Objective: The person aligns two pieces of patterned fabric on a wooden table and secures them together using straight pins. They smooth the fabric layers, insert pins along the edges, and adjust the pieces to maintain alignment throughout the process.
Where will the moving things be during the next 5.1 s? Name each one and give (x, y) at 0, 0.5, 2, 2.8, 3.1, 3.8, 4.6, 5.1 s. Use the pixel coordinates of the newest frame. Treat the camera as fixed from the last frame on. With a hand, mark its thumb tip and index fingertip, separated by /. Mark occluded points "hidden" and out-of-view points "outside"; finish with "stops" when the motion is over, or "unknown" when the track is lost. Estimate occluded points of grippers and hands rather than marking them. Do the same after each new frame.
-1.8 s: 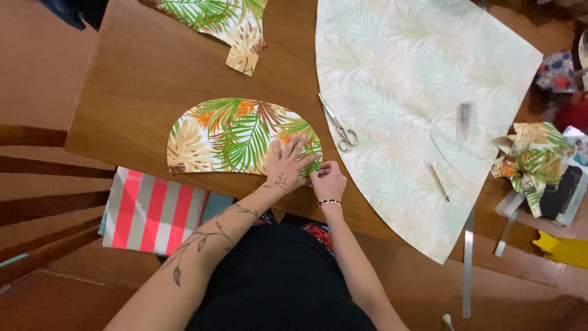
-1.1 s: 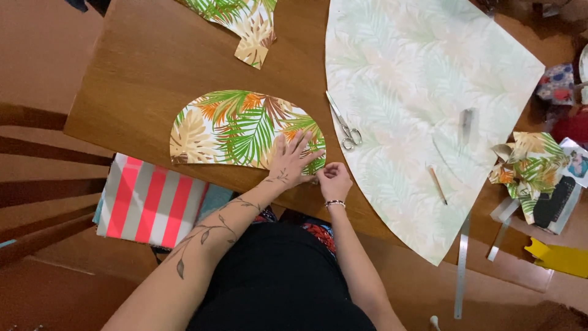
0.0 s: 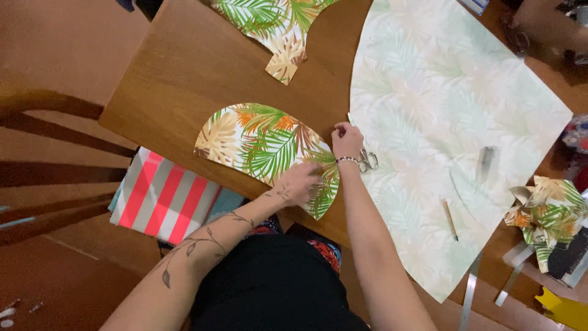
half-moon fabric piece with bright leaf print: (266, 147) (270, 159) (284, 178) (288, 183) (294, 186) (288, 178) (289, 180) (302, 176)
left hand: (319, 193)/(323, 181) (304, 137)/(304, 133) (288, 148)/(287, 144) (295, 151)/(295, 147) (305, 154)/(305, 150) (274, 144)/(277, 139) (244, 164)/(244, 160) (257, 153)/(258, 149)
right hand: (337, 130)/(336, 127) (321, 143)/(324, 140) (329, 164)/(328, 163) (296, 152)/(297, 150) (312, 154)/(313, 154) (284, 142)/(287, 139) (284, 146)/(283, 147) (257, 145)/(259, 147)

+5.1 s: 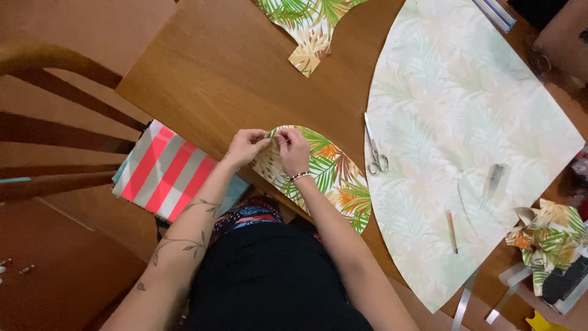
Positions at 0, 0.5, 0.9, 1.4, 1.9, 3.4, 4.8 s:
silver scissors: (374, 149) (374, 149) (374, 149) (374, 149) (374, 149) (375, 145) (408, 165)
left hand: (273, 141)/(274, 137) (252, 172)/(248, 161) (271, 162)/(268, 157) (274, 159)/(272, 154) (256, 151)/(252, 148) (366, 144)/(371, 112) (350, 139)/(352, 122)
right hand: (275, 133)/(276, 135) (304, 141)/(301, 143) (270, 150)/(270, 150) (274, 150)/(276, 154) (358, 123)/(357, 125) (372, 153)/(380, 146) (379, 166)/(381, 167)

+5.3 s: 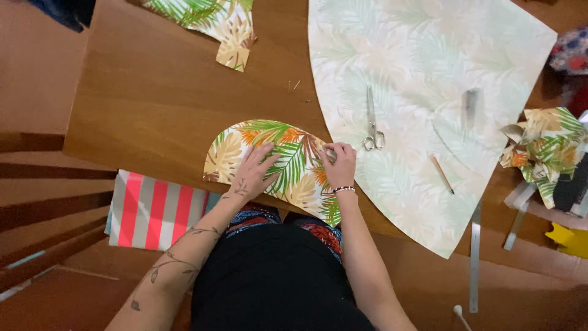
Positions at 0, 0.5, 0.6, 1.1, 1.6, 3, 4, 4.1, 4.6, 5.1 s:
half-moon fabric piece with bright leaf print: (277, 164) (271, 164) (268, 164) (267, 168) (270, 172) (406, 135) stops
pale half-moon fabric layers: hidden hidden hidden hidden (267, 158) (267, 158) (221, 154) (222, 153) (251, 148) (262, 147)
left hand: (280, 174)/(280, 156) (265, 171)/(252, 138) (263, 170)/(249, 137) (263, 170)/(252, 120) (262, 168)/(254, 138) (250, 145)/(246, 134) (271, 176)/(277, 154) (282, 180)/(286, 164) (312, 183)/(319, 169) (327, 179)/(325, 162)
right hand: (319, 152)/(326, 147) (316, 151)/(316, 150) (316, 151)/(313, 152) (314, 157)/(308, 158) (307, 153)/(316, 145) (411, 151)/(433, 147) (307, 103)/(311, 103) (309, 106)/(314, 104) (325, 175)/(327, 171) (326, 178)/(329, 177)

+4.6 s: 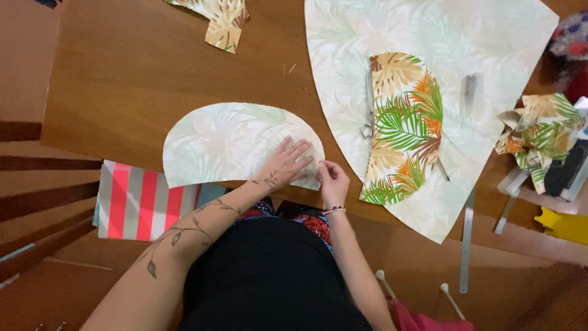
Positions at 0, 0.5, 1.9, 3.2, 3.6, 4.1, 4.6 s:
pale half-moon fabric layers: (243, 143) (256, 142) (272, 145) (240, 149) (234, 146) (238, 146) (239, 142)
left hand: (306, 173)/(313, 158) (321, 169)/(319, 151) (321, 169)/(324, 161) (326, 174)/(320, 172) (310, 159)/(307, 153) (303, 151)/(292, 131) (305, 152)/(299, 134)
right hand: (320, 165)/(321, 161) (320, 168)/(323, 166) (325, 163)/(326, 162) (302, 90)/(309, 89) (317, 122)/(317, 119) (307, 139)/(309, 137) (308, 137)/(309, 135)

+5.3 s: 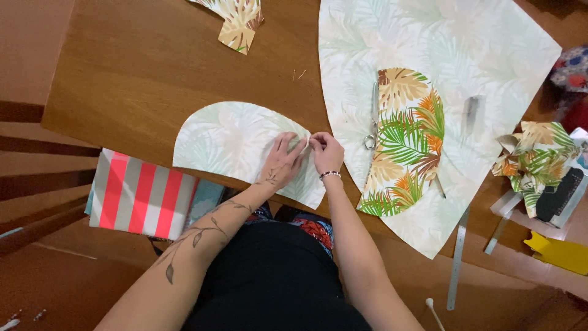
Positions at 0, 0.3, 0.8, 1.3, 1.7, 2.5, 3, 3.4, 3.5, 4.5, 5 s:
left hand: (302, 155)/(305, 142) (304, 166)/(309, 142) (297, 161)/(295, 140) (284, 147)/(267, 123) (283, 142)/(262, 117) (282, 139)/(266, 118) (284, 144)/(271, 119) (288, 147)/(277, 114) (284, 147)/(279, 113) (257, 116)/(230, 92) (257, 115)/(233, 92)
right hand: (311, 139)/(311, 138) (313, 122)/(321, 120) (310, 97)/(315, 97) (281, 120)/(282, 118) (280, 124)/(281, 121) (280, 118)/(280, 119) (280, 108)/(283, 105) (305, 77)/(307, 69) (306, 77)/(310, 72) (251, 97)/(252, 94) (247, 92)/(247, 91)

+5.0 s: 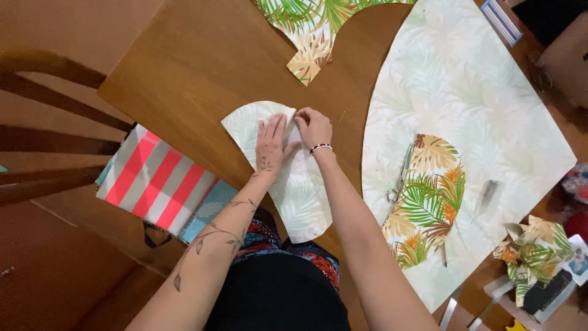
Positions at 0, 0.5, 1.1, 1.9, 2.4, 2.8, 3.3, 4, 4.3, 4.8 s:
pale half-moon fabric layers: (287, 164) (285, 163) (274, 151) (277, 159) (281, 160) (282, 160) (282, 163) (278, 149) stops
left hand: (301, 142)/(285, 116) (302, 143)/(292, 118) (294, 145)/(297, 127) (292, 147)/(278, 103) (296, 149)/(277, 102) (295, 149)/(282, 104) (297, 148)/(287, 109) (280, 120)/(259, 92) (301, 172)/(304, 140) (305, 172)/(305, 137)
right hand: (296, 118)/(296, 117) (293, 116)/(297, 113) (344, 118)/(347, 114) (290, 111)/(289, 108) (294, 113)/(294, 110) (291, 109)/(292, 107) (288, 108)/(289, 105) (331, 143)/(333, 139) (308, 128)/(311, 122) (306, 121)/(308, 114)

